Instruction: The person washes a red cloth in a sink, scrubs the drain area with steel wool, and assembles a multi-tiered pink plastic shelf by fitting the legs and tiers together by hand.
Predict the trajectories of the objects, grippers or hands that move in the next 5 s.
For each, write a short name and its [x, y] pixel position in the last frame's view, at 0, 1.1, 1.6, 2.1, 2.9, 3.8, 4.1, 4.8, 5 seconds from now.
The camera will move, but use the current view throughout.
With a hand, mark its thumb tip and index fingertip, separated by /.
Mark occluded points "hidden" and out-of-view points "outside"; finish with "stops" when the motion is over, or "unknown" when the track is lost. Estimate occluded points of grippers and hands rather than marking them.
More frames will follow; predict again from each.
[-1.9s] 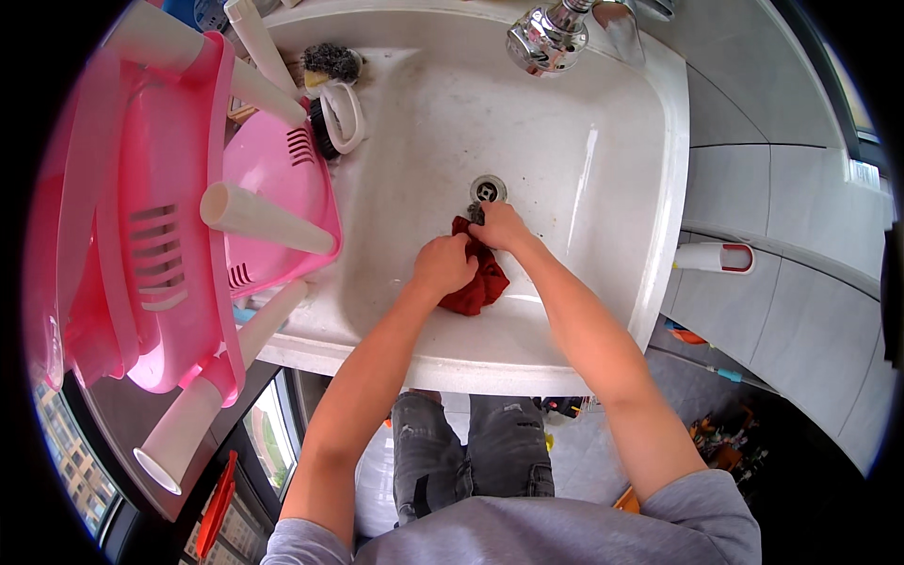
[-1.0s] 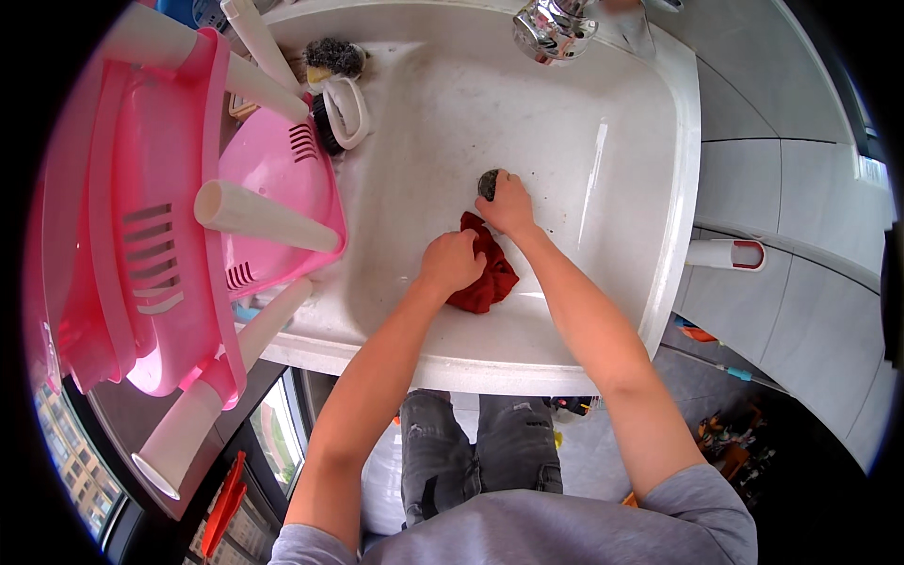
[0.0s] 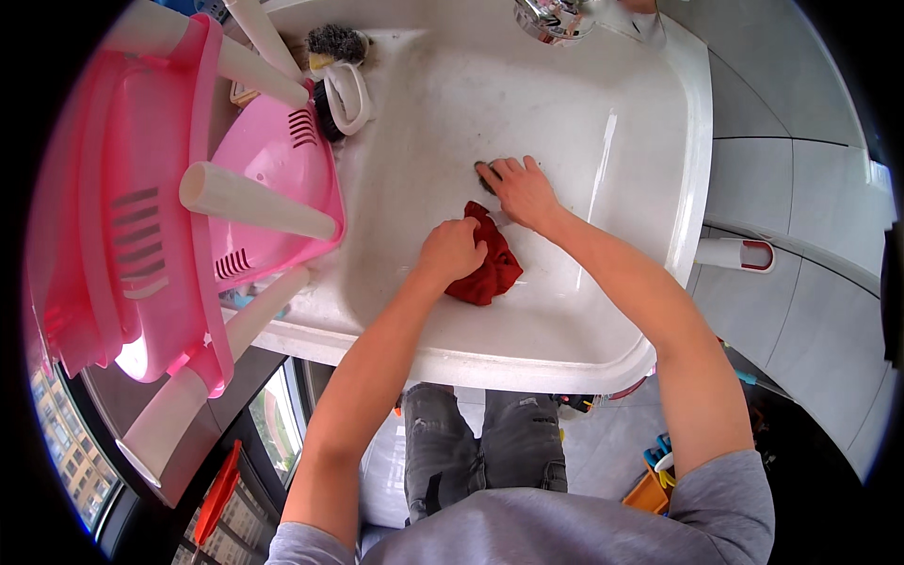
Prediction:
gray steel wool scrubber: [487, 179] [448, 175] [504, 126] [528, 172] [490, 203] [490, 181] [495, 181] [548, 179] [563, 195]
right hand: [507, 194]/[486, 167] [473, 180]/[455, 155] [517, 150]/[497, 121] [540, 184]/[525, 174] [494, 223]/[489, 188] [493, 205]/[497, 166] [510, 193]/[492, 172] [546, 205]/[547, 168] [564, 155]/[576, 122]

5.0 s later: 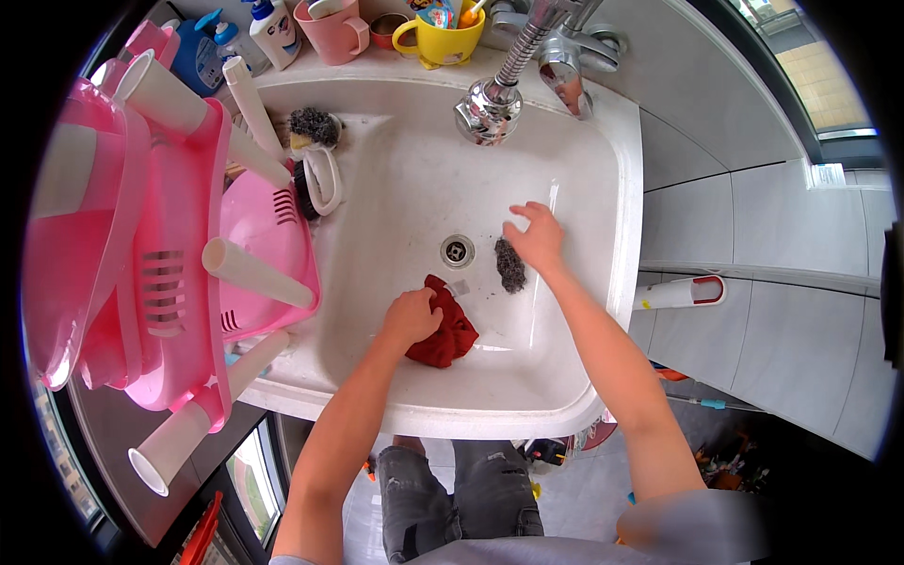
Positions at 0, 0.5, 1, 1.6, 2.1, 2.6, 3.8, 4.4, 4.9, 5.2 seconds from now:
gray steel wool scrubber: [510, 264] [510, 264] [501, 240] [495, 213] [511, 258] stops
chrome flexible faucet spray head: [487, 112] [487, 112] [487, 112] [487, 112] [487, 112] [487, 112] [440, 137] [517, 114] [452, 116] [487, 111]
left hand: [435, 310]/[429, 296] [432, 191]/[441, 191] [452, 159]/[462, 167] [428, 178]/[439, 184] [462, 165]/[469, 169] [443, 360]/[452, 324] [333, 299]/[343, 290] [406, 283]/[402, 285] [411, 256]/[418, 255] [443, 172]/[458, 169]
right hand: [510, 227]/[520, 195] [597, 118]/[587, 120] [490, 250]/[497, 221] [503, 222]/[504, 212] [491, 202]/[494, 184] [471, 161]/[460, 125] [464, 81]/[435, 88] [493, 102]/[486, 87] [475, 84]/[462, 75] [513, 116]/[471, 105]

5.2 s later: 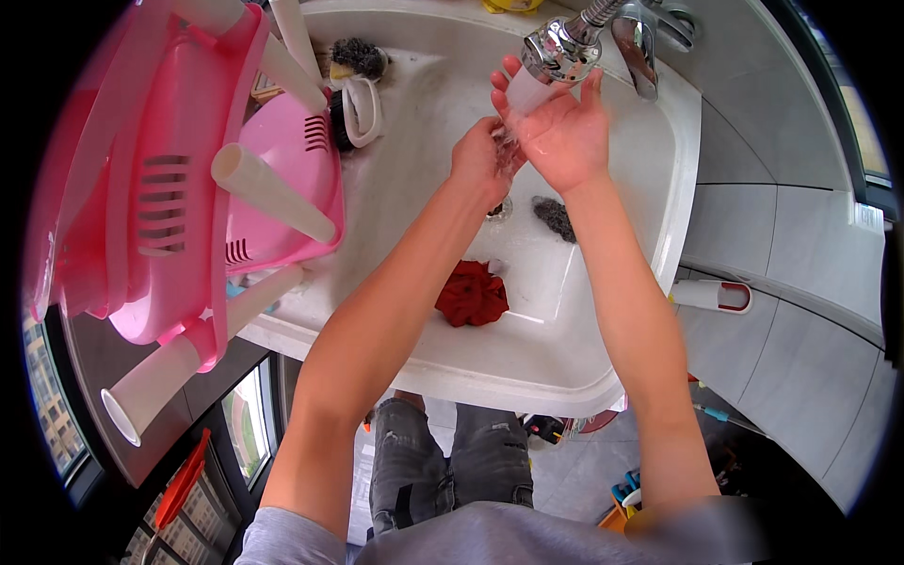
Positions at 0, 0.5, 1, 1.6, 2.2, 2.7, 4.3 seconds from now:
gray steel wool scrubber: [554, 218] [554, 218] [554, 180] [543, 220] [556, 212] [567, 228] [567, 228]
left hand: [494, 120]/[511, 119] [466, 191]/[466, 187] [462, 292]/[468, 263] [462, 294]/[465, 264] unknown
right hand: [584, 71]/[538, 52] [593, 87]/[600, 71] [550, 190]/[554, 164] [549, 200]/[539, 206] [555, 209]/[577, 203] [667, 80]/[648, 66] [476, 147]/[473, 160]

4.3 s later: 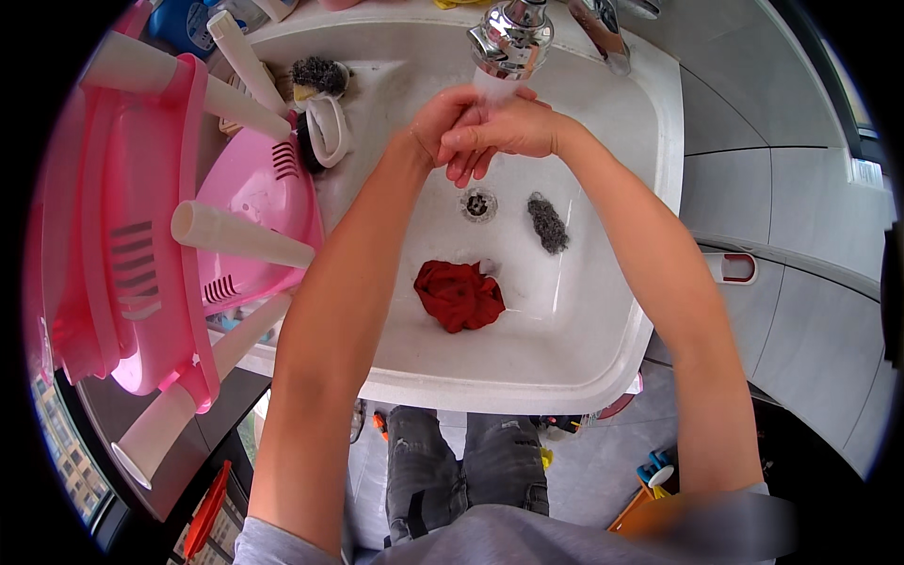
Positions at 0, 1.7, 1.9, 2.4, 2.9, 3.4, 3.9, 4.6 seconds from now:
gray steel wool scrubber: [548, 223] [515, 204] [514, 184] [523, 233] [536, 232] [530, 295] stops
chrome flexible faucet spray head: [510, 41] [510, 41] [510, 41] [510, 41] [510, 41] [510, 41] [510, 41] [457, 20]
left hand: [499, 91]/[534, 113] [439, 276]/[435, 270] [439, 276]/[438, 273] [441, 278]/[438, 273] [443, 280]/[440, 272] [447, 291]/[443, 269] [443, 285]/[441, 271] [445, 284]/[442, 272]
right hand: [444, 151]/[445, 165] [514, 215]/[526, 210] [514, 194]/[526, 171] [520, 249]/[532, 222] [533, 251]/[548, 224] [537, 183]/[547, 175] [629, 55]/[602, 41] [460, 4]/outside

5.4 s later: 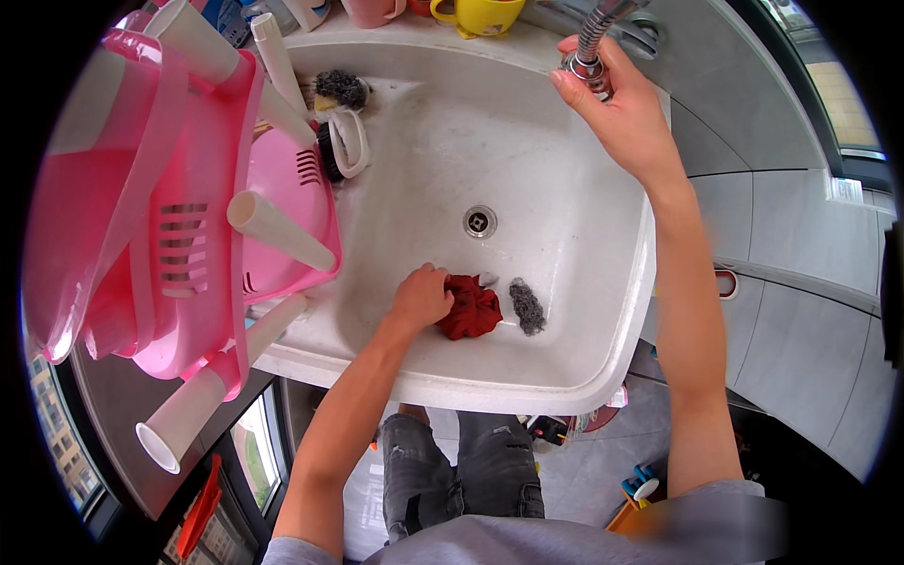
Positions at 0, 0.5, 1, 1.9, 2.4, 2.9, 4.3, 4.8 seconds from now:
gray steel wool scrubber: [527, 305] [527, 305] [527, 305] [527, 305] [527, 305] [527, 305] [527, 241] [521, 243]
chrome flexible faucet spray head: [585, 75] [539, 86] stops
left hand: [447, 293]/[444, 282] [464, 270]/[464, 268] [587, 133]/[602, 150] [523, 102]/[533, 124] [532, 116]/[525, 134] [482, 128]/[499, 142] [438, 314]/[430, 287] [442, 311]/[430, 286]
right hand: [556, 79]/[567, 56] [532, 107]/[510, 99] [572, 213]/[564, 225] [637, 95]/[606, 84] [644, 92]/[609, 80] [644, 81]/[603, 79] [519, 239]/[533, 221] [516, 237]/[524, 224]

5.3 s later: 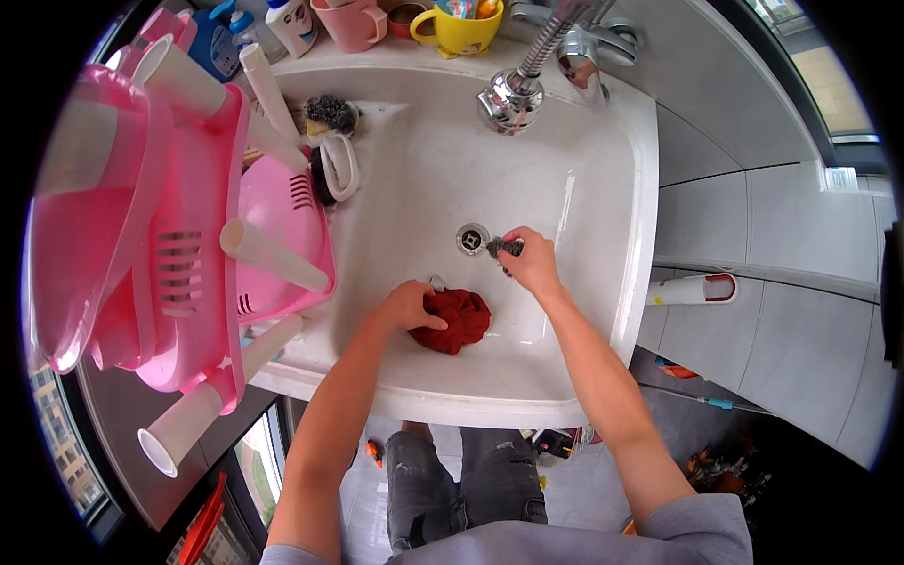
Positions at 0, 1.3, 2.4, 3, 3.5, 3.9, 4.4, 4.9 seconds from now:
red cloth: [452, 319] [523, 260] [523, 236] [627, 299] [537, 288] [531, 226] [567, 254] [517, 213]
gray steel wool scrubber: [504, 247] [628, 98] stops
left hand: [444, 328]/[433, 299] [504, 277]/[487, 244] [488, 296]/[453, 235] [509, 301]/[511, 280] [553, 304]/[575, 280] [401, 235]/[427, 210] [449, 253]/[532, 279] [501, 293]/[487, 225]
right hand: [515, 248]/[523, 231] [533, 233]/[493, 235] [512, 248]/[515, 248] [681, 328]/[677, 263] [514, 317]/[524, 269] [542, 329]/[507, 262] [582, 240]/[518, 232] [487, 211]/[490, 218]

